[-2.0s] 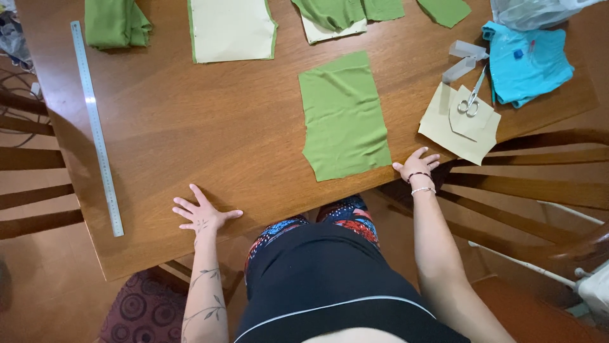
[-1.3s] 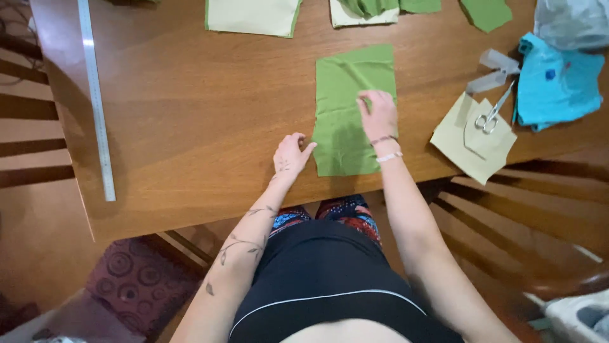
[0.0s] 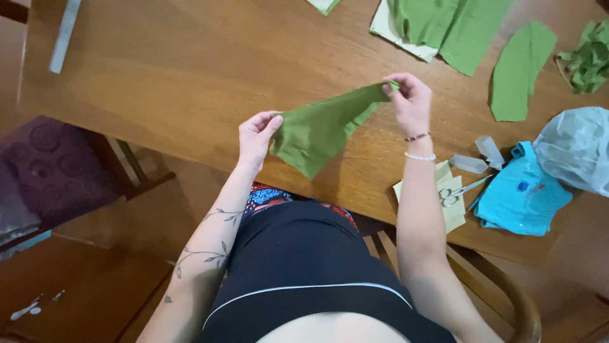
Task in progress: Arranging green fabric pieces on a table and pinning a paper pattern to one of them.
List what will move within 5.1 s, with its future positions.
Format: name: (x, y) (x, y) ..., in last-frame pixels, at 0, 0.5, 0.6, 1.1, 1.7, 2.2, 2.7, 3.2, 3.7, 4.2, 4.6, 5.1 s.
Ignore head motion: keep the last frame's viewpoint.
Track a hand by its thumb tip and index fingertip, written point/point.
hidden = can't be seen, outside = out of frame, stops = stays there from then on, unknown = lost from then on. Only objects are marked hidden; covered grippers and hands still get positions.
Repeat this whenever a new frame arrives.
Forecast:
green fabric piece: (322, 129) (308, 156) (300, 160) (297, 153) (299, 143) (296, 138) (296, 139) stops
small clear plastic pin box: (468, 164) (468, 164) (468, 164) (468, 164) (468, 164) (468, 164) (468, 164) (468, 164) (328, 113) (292, 83) (288, 63) (268, 31)
left hand: (282, 117)/(279, 111) (243, 131)/(245, 133) (241, 123)/(242, 127) (276, 96)/(272, 99) (290, 115)/(291, 106) (340, 146)/(361, 137) (349, 158)/(362, 140) (365, 172)/(373, 155) (328, 124)/(342, 102) (282, 78)/(296, 66) (279, 69)/(292, 39) (272, 31)/(272, 10)
right hand: (382, 85)/(384, 77) (382, 140)/(378, 138) (373, 146)/(369, 144) (348, 133)/(351, 131) (368, 138)/(372, 136) (331, 184)/(336, 188) (333, 187)/(341, 188) (470, 161)/(501, 168) (346, 111)/(345, 103) (299, 80)/(301, 71) (298, 51)/(293, 43) (318, 49)/(319, 46)

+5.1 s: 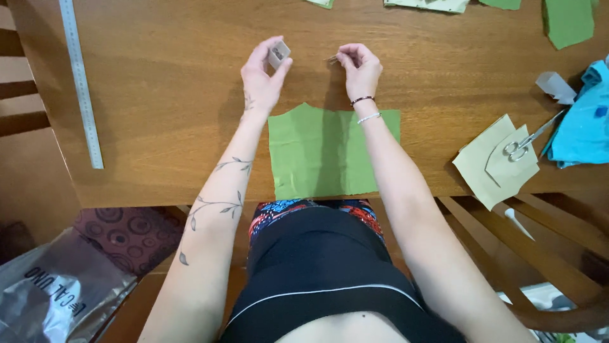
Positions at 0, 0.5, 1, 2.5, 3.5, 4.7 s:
sewing pin: hidden hidden (431, 93) (414, 107) (324, 122) (315, 118)
left hand: (289, 62)/(283, 40) (278, 75)/(250, 50) (373, 161)/(373, 144) (348, 128)/(348, 114) (311, 116)/(306, 102) (308, 112)/(306, 110)
right hand: (338, 53)/(340, 51) (349, 62)/(345, 63) (429, 96)/(428, 92) (417, 114)/(419, 110) (328, 124)/(329, 125) (320, 121)/(319, 121)

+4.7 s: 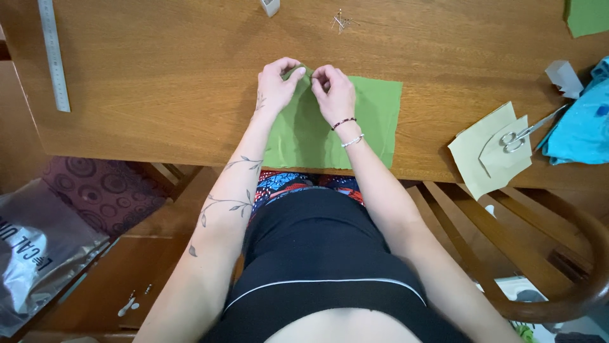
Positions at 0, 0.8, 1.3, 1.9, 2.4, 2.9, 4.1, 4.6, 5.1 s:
left hand: (303, 71)/(301, 69) (302, 70)/(307, 66) (300, 66)/(304, 61) (293, 62)/(297, 55) (318, 99)/(324, 91) (333, 100)/(337, 82) (339, 105)/(334, 73) stops
right hand: (315, 81)/(315, 81) (314, 82)/(313, 81) (314, 79)/(312, 77) (334, 57)/(336, 56) (368, 27)/(368, 27) (349, 83)/(348, 81) (350, 84)/(349, 84) (359, 81)/(357, 79) (358, 81)/(356, 80)

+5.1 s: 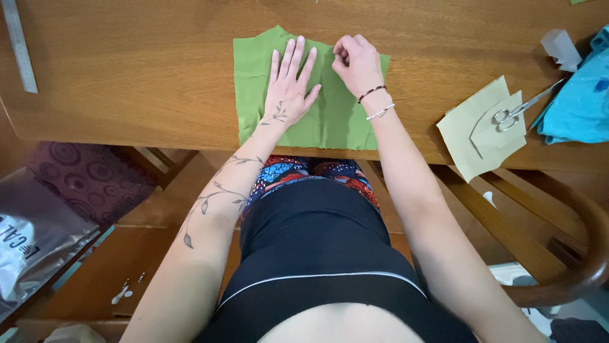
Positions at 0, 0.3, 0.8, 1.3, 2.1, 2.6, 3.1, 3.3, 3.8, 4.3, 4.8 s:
green fabric piece: (309, 94) (309, 94) (309, 94) (309, 94) (309, 94) (305, 94) (295, 93) (275, 86) stops
sewing pin: hidden hidden hidden hidden hidden (287, 42) (269, 41) (244, 33) stops
sewing pin: (334, 54) (331, 54) (327, 53) (326, 52) (324, 51) (315, 48) (299, 46) (282, 38) stops
sewing pin: hidden hidden hidden hidden hidden hidden hidden (370, 1) (345, 48) stops
left hand: (321, 84)/(314, 49) (321, 84)/(317, 50) (325, 89)/(320, 51) (324, 91)/(316, 50) (327, 93)/(319, 52) (312, 93)/(300, 53) (285, 89)/(265, 50) (267, 82)/(245, 41) (346, 92)/(334, 58) (346, 89)/(338, 52) (344, 82)/(332, 50)
right hand: (339, 57)/(336, 56) (338, 56)/(335, 55) (335, 57)/(332, 56) (332, 56)/(329, 56) (331, 53)/(329, 51) (333, 25)/(337, 14) unknown

